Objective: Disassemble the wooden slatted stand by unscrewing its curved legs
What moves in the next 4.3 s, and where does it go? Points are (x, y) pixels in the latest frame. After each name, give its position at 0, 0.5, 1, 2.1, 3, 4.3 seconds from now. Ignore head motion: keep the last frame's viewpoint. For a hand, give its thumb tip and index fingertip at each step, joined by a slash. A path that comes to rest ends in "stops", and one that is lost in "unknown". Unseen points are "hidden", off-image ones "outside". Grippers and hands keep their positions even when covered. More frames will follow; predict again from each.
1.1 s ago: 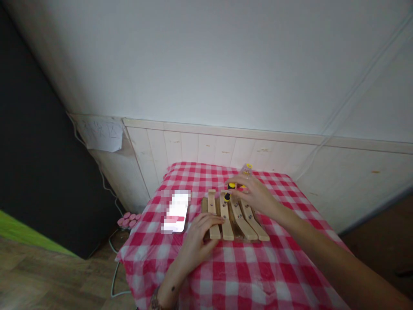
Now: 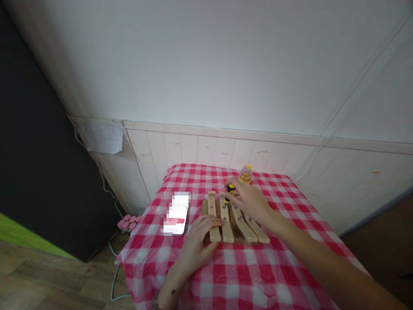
right hand: (225, 190)/(224, 187) (226, 187)/(218, 182) (227, 187)/(223, 184) (227, 183)/(217, 177) (228, 186)/(226, 186) (227, 188)/(219, 184)

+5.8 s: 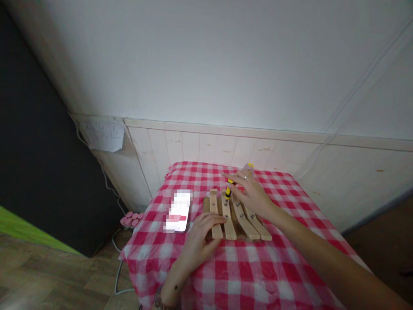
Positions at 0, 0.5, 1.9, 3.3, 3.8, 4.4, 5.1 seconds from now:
right hand: (228, 182)/(219, 176) (228, 186)/(223, 184) (228, 186)/(224, 184) (228, 180)/(227, 186) (230, 183)/(224, 184) (226, 185)/(223, 179) (227, 185)/(221, 179)

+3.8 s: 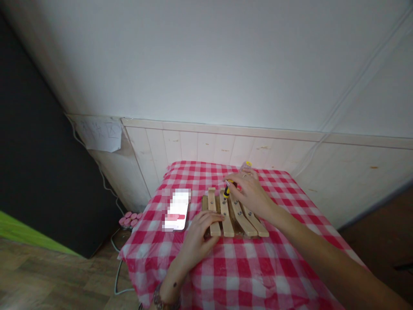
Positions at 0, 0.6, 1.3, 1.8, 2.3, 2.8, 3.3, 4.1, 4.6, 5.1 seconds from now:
right hand: (228, 181)/(222, 183) (224, 184)/(221, 178) (225, 183)/(219, 177) (224, 181)/(221, 183) (223, 184)/(219, 184) (226, 176)/(226, 179) (224, 183)/(222, 178) (224, 182)/(216, 174) (223, 182)/(222, 182) (225, 180)/(219, 178)

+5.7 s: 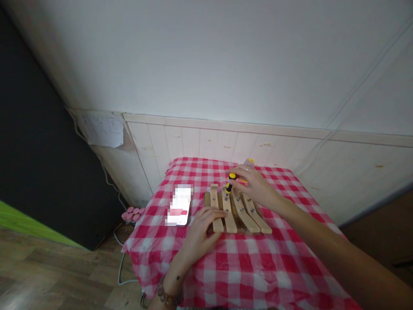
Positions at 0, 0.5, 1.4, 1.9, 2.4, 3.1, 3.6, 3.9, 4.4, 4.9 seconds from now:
yellow and black screwdriver: (230, 185) (229, 187) (234, 199) stops
right hand: (228, 179)/(224, 175) (224, 181)/(220, 178) (239, 193)/(224, 191) (238, 195)/(224, 194) (224, 191)/(218, 191) (227, 191)/(226, 191) (227, 190)/(226, 191) (226, 190)/(224, 190) (232, 190)/(221, 186) (224, 191)/(226, 192)

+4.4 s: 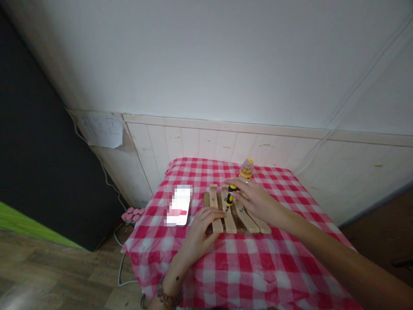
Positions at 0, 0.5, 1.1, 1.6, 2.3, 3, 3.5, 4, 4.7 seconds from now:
right hand: (231, 190)/(221, 186) (223, 191)/(226, 192) (228, 192)/(227, 190) (227, 191)/(218, 190) (226, 190)/(227, 194) (222, 187)/(222, 190) (229, 185)/(229, 186) (228, 194)/(222, 193) (223, 196)/(226, 197)

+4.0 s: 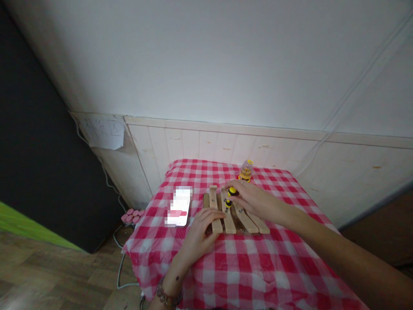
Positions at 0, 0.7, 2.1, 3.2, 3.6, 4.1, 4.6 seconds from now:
right hand: (227, 195)/(222, 194) (223, 196)/(226, 198) (229, 186)/(229, 192) (216, 188)/(214, 190) (226, 192)/(218, 192) (231, 194)/(218, 190) (218, 193)/(210, 191)

